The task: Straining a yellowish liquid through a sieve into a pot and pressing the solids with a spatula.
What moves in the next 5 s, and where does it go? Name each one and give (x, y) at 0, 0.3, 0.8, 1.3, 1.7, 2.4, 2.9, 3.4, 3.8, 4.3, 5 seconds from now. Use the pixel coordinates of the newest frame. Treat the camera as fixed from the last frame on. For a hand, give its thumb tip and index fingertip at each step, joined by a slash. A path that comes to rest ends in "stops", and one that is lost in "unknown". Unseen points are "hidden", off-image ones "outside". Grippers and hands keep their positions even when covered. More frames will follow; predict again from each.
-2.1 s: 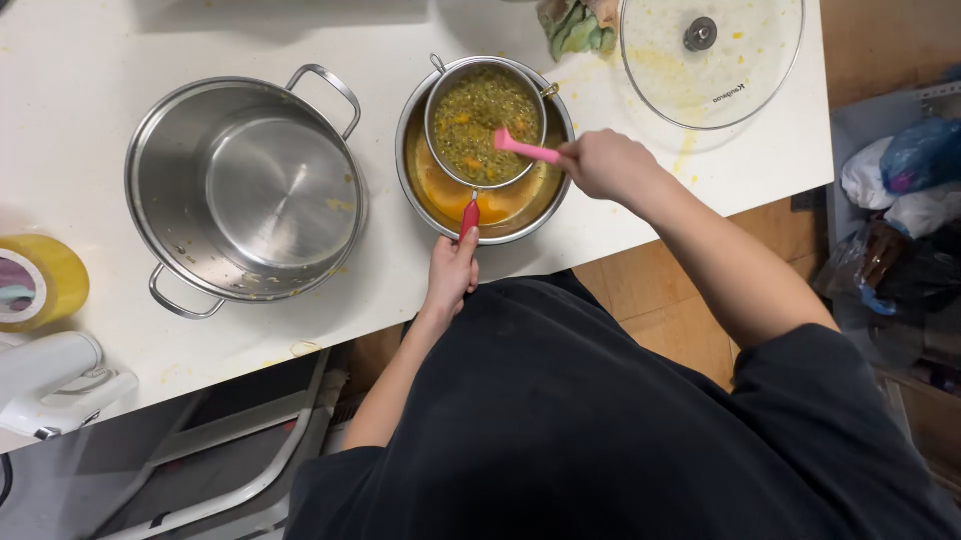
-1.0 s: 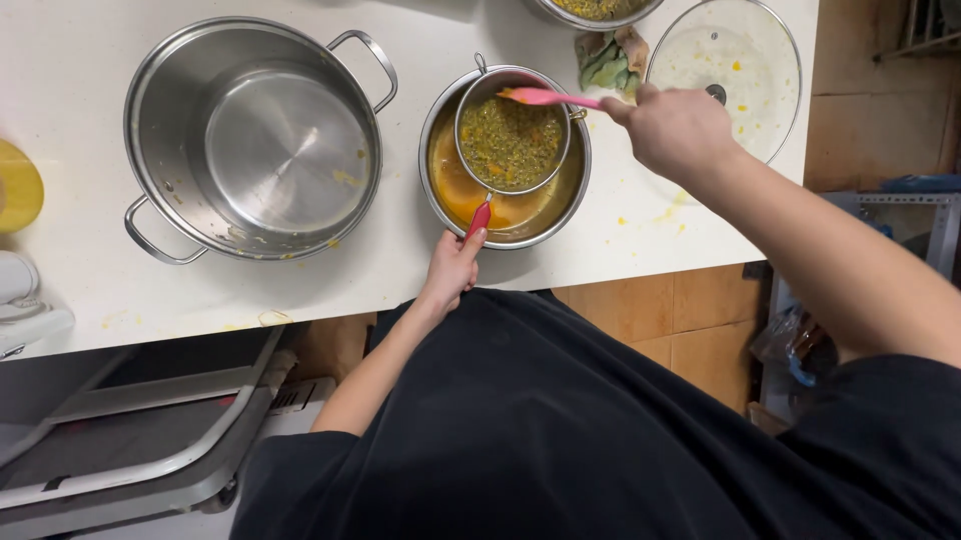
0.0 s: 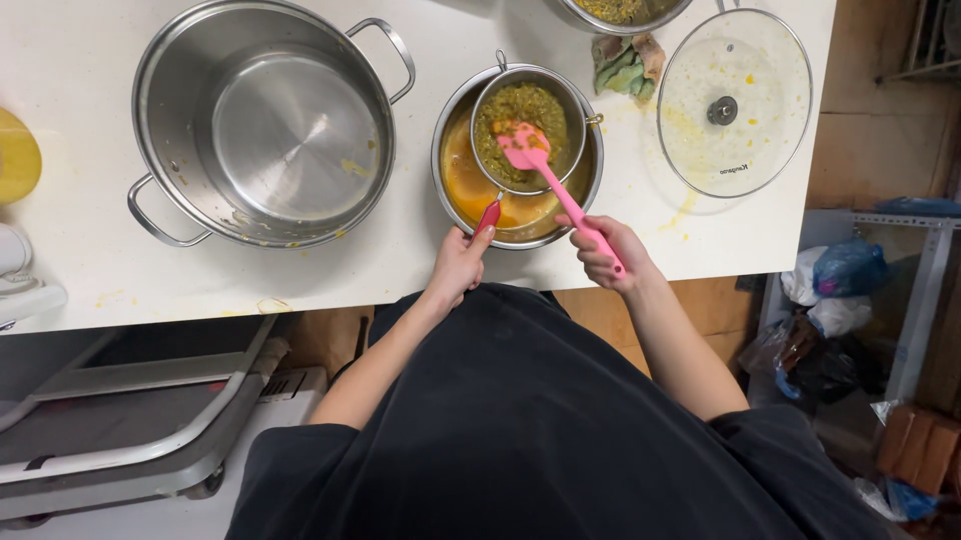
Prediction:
pink silicone spatula: (560, 192) (578, 188) (579, 177) (558, 167) (550, 169) (571, 172) (587, 175) (564, 177) (553, 135) (594, 149) (598, 168)
right hand: (588, 219)/(561, 218) (613, 241)/(601, 215) (610, 217)/(592, 185) (593, 200)/(576, 178) (572, 200)/(563, 178) (600, 205)/(586, 180) (621, 209)/(614, 187) (613, 218)/(585, 192) (592, 177)/(577, 152) (634, 177)/(622, 166) (624, 215)/(620, 186)

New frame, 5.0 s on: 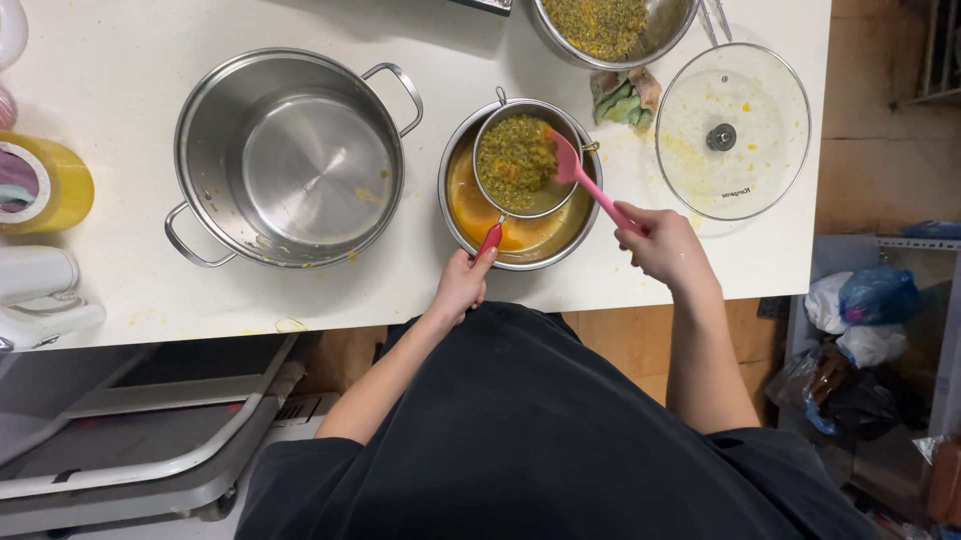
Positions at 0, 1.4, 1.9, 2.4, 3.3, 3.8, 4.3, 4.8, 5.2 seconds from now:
pink silicone spatula: (593, 191) (550, 196) (579, 169) (579, 205) (588, 198) (583, 162) (568, 201) (572, 173) (593, 159)
right hand: (620, 234)/(616, 207) (577, 246)/(570, 218) (612, 215)/(596, 187) (629, 238)/(607, 218) (644, 233)/(617, 211) (624, 204)/(610, 180) (612, 226)/(587, 208) (608, 223)/(595, 195) (638, 199)/(628, 177)

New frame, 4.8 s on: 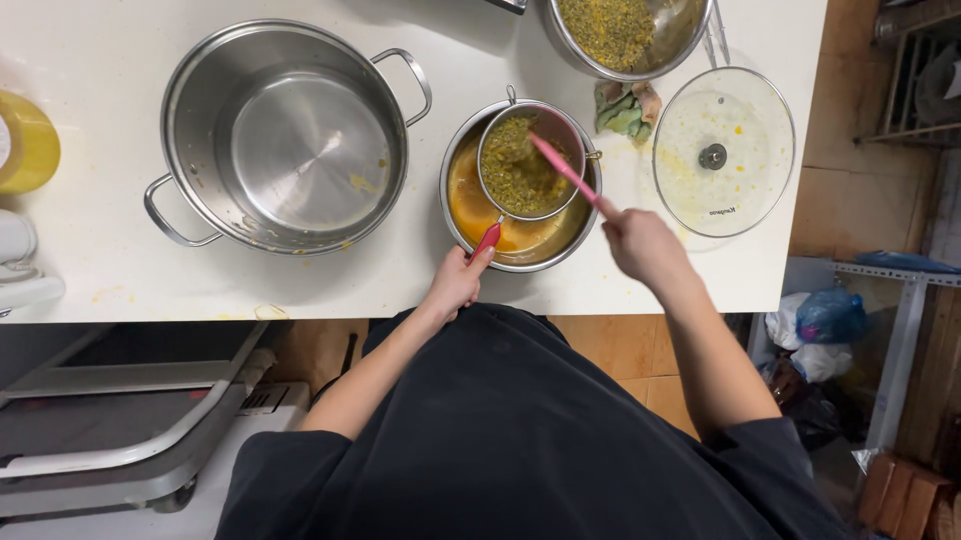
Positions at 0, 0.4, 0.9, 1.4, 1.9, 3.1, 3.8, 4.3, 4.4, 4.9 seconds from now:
pink silicone spatula: (574, 177) (596, 165) (559, 229) (555, 193) (549, 202) (550, 184) (540, 186) (576, 164) (581, 199) (563, 183)
right hand: (606, 229)/(595, 201) (637, 208)/(628, 185) (581, 245)/(564, 231) (584, 242)/(575, 213) (586, 248)/(570, 220) (596, 206)/(561, 185) (584, 210)/(550, 187) (625, 192)/(603, 173) (613, 223)/(602, 211) (597, 227)/(590, 207)

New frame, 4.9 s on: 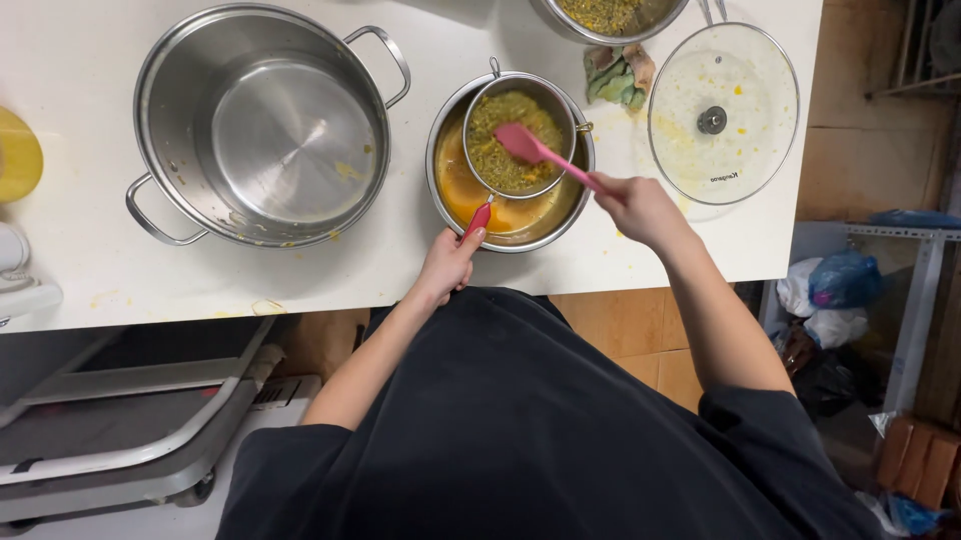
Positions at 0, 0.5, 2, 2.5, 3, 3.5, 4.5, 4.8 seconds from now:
pink silicone spatula: (559, 160) (561, 178) (549, 183) (571, 156) (581, 143) (565, 200) (555, 158) (546, 190)
right hand: (596, 204)/(589, 183) (610, 218)/(590, 192) (590, 227)/(575, 197) (608, 202)/(600, 177) (616, 201)/(606, 170) (590, 211)/(574, 206) (583, 211)/(575, 179) (603, 227)/(567, 203)

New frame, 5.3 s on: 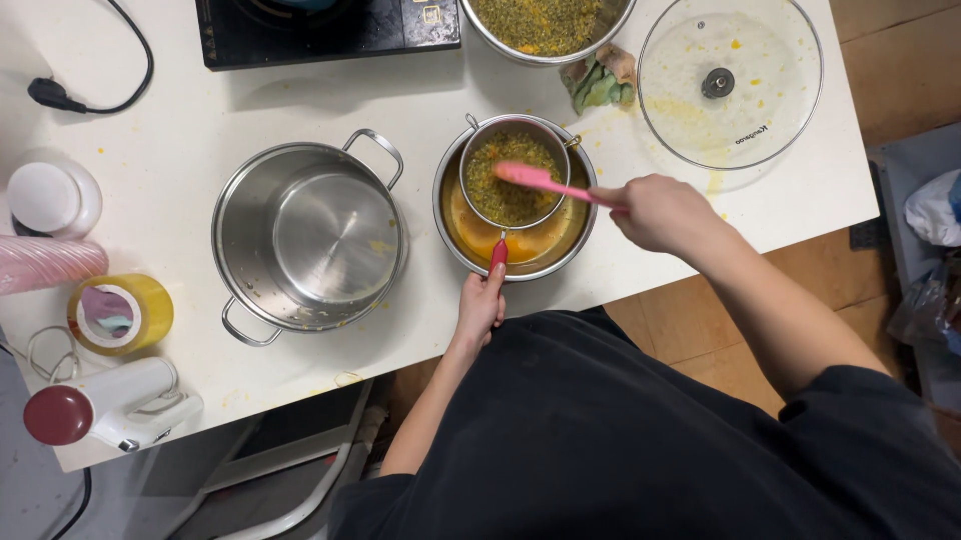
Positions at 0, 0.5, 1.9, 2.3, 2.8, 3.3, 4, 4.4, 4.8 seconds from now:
pink silicone spatula: (560, 187) (570, 213) (553, 252) (569, 218) (557, 203) (541, 205) (573, 172) (564, 202) (552, 215)
right hand: (616, 214)/(589, 197) (612, 254)/(601, 225) (606, 283)/(586, 257) (616, 255)/(605, 232) (604, 241)/(592, 218) (587, 234)/(566, 212) (625, 206)/(605, 186) (611, 233)/(593, 211) (590, 231)/(574, 215)

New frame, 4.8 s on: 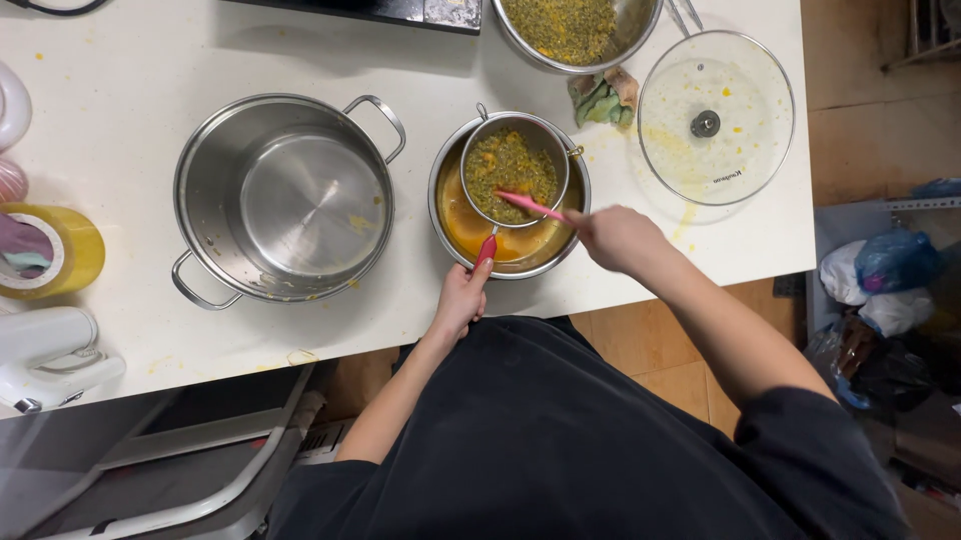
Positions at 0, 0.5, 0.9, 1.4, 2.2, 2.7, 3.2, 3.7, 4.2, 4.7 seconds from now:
pink silicone spatula: (545, 212) (541, 215) (534, 209) (546, 201) (535, 212) (559, 211) (567, 191) (531, 210) (571, 204) (538, 199)
right hand: (581, 232)/(566, 215) (584, 242)/(567, 223) (580, 233)/(557, 212) (599, 221)/(574, 209) (593, 229)/(562, 215) (611, 225)/(589, 217) (610, 206)/(588, 193) (579, 226)/(554, 210) (619, 216)/(588, 207) (580, 219)/(554, 201)

